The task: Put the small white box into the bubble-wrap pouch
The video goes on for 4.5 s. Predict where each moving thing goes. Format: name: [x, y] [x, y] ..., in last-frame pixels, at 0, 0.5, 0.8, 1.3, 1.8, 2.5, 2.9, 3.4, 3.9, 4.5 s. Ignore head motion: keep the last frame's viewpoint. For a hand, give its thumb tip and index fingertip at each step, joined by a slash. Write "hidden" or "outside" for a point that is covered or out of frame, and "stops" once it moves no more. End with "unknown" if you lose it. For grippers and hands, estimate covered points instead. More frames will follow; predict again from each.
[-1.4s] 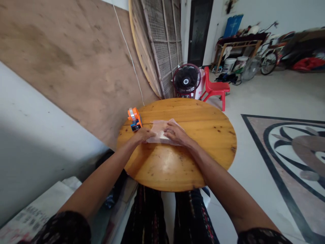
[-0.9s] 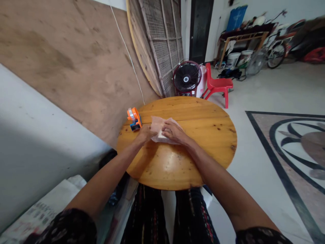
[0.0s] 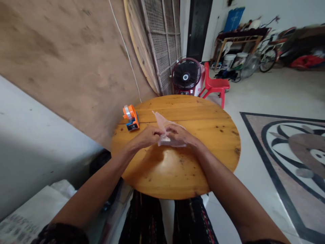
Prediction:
left hand: [159, 138]/[165, 140] [163, 139]/[165, 139] [164, 140]/[166, 139] [165, 141]/[169, 138] [164, 141]/[169, 138] [165, 141]/[169, 138] [165, 141]/[169, 137] [165, 140]/[167, 133] [166, 142]/[166, 139] [163, 137]/[164, 138]
right hand: [167, 134]/[164, 132] [170, 132]/[168, 132] [172, 130]/[171, 132] [175, 134]/[175, 132] [180, 135]/[182, 136] [172, 132]/[179, 131] [166, 130]/[171, 127] [167, 131]/[168, 122] [165, 134]/[163, 121] [170, 139]/[170, 136]

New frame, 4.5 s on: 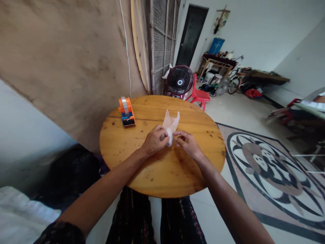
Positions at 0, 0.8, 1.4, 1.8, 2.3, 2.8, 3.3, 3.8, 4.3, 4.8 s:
small white box: [170, 139] [174, 145] stops
left hand: [167, 137]/[168, 138] [172, 143]/[173, 141] [172, 142]/[171, 143] [171, 142]/[171, 143] [171, 143]/[172, 142] [172, 144]/[173, 143] [172, 143]/[173, 142] [171, 144]/[172, 142] [173, 142]/[172, 140] [173, 142]/[172, 139]
right hand: [175, 139]/[173, 136] [172, 130]/[167, 131] [173, 124]/[169, 115] [171, 119]/[168, 120] [173, 116]/[175, 117] [175, 117]/[177, 119] [174, 117]/[176, 120] [175, 117]/[177, 120] [178, 118]/[180, 119] [186, 116]/[184, 115]

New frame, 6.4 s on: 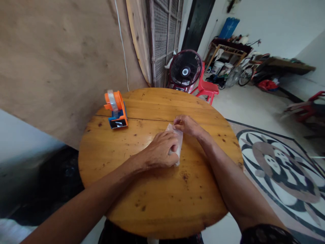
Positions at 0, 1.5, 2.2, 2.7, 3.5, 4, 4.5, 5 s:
small white box: [176, 155] [175, 154] [174, 155] [172, 155] [171, 160] [170, 162] [169, 160] [168, 158]
translucent bubble-wrap pouch: [175, 141] [174, 137] [172, 138] [171, 148] [170, 157] [169, 158] [168, 158] [166, 159]
left hand: [173, 156]/[173, 152] [173, 155]/[173, 152] [173, 153]/[173, 153] [170, 153]/[171, 150] [167, 152]/[165, 145] [168, 153]/[163, 156] [166, 154]/[164, 156] [160, 163]/[165, 153]
right hand: [175, 127]/[174, 126] [173, 123]/[181, 122] [171, 125]/[180, 123] [175, 145]/[182, 142] [177, 163]/[184, 160] [176, 167]/[181, 163] [172, 168]/[178, 167] [171, 173]/[171, 172]

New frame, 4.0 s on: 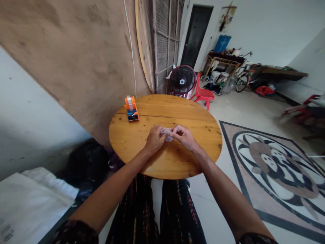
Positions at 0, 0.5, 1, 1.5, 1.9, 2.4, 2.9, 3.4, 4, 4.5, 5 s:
small white box: [168, 136] [167, 136] [167, 134] [168, 136] [167, 137] [164, 133] [165, 128] stops
translucent bubble-wrap pouch: [168, 134] [167, 134] [166, 135] [166, 136] [166, 137] [164, 134] [165, 129] stops
left hand: [167, 133]/[164, 135] [165, 133]/[164, 135] [162, 138]/[165, 133] [164, 140]/[170, 130] [166, 140]/[171, 132] [164, 132]/[166, 132] [166, 129]/[168, 126] [166, 130]/[164, 118] [167, 134]/[168, 126] [167, 135]/[166, 130] [168, 133]/[165, 118]
right hand: [171, 135]/[174, 136] [169, 138]/[172, 139] [168, 141]/[168, 141] [168, 143]/[166, 141] [169, 142]/[170, 143] [166, 136]/[169, 127] [168, 128]/[171, 120] [170, 124]/[171, 121] [170, 125]/[173, 122] [171, 125]/[170, 126] [171, 124]/[171, 126]

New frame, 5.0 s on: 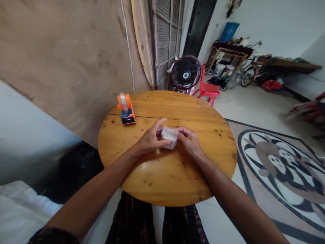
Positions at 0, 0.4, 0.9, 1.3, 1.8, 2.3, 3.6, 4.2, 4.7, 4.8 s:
translucent bubble-wrap pouch: [170, 137] [168, 139] [168, 140] [167, 141] [166, 141] [164, 142] stops
left hand: [171, 143]/[167, 122] [171, 143]/[170, 136] [171, 144]/[171, 138] [171, 143]/[172, 138] [171, 142]/[171, 137] [168, 143]/[171, 136] [165, 141]/[169, 134] [165, 140]/[168, 133] [164, 134]/[167, 136] [164, 133]/[167, 138]
right hand: [175, 131]/[174, 134] [174, 133]/[173, 136] [173, 134]/[171, 132] [172, 136]/[168, 136] [171, 138]/[166, 138] [169, 140]/[164, 138] [171, 141]/[165, 138] [176, 139]/[178, 122] [169, 141]/[169, 132] [169, 141]/[168, 134]

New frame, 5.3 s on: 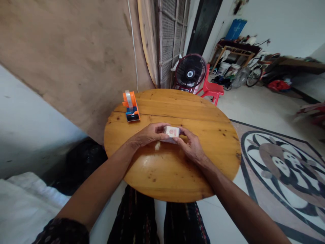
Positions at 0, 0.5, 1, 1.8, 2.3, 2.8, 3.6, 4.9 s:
left hand: [169, 138]/[172, 128] [170, 138]/[172, 127] [163, 135]/[166, 126] [156, 136]/[163, 127] [160, 137]/[166, 137] [164, 132]/[166, 129] [165, 132]/[165, 129] [166, 135]/[168, 132]
right hand: [175, 138]/[175, 129] [173, 143]/[177, 125] [177, 144]/[176, 128] [183, 143]/[178, 131] [178, 140]/[174, 138] [175, 141]/[176, 128] [172, 143]/[175, 128] [170, 143]/[172, 131]

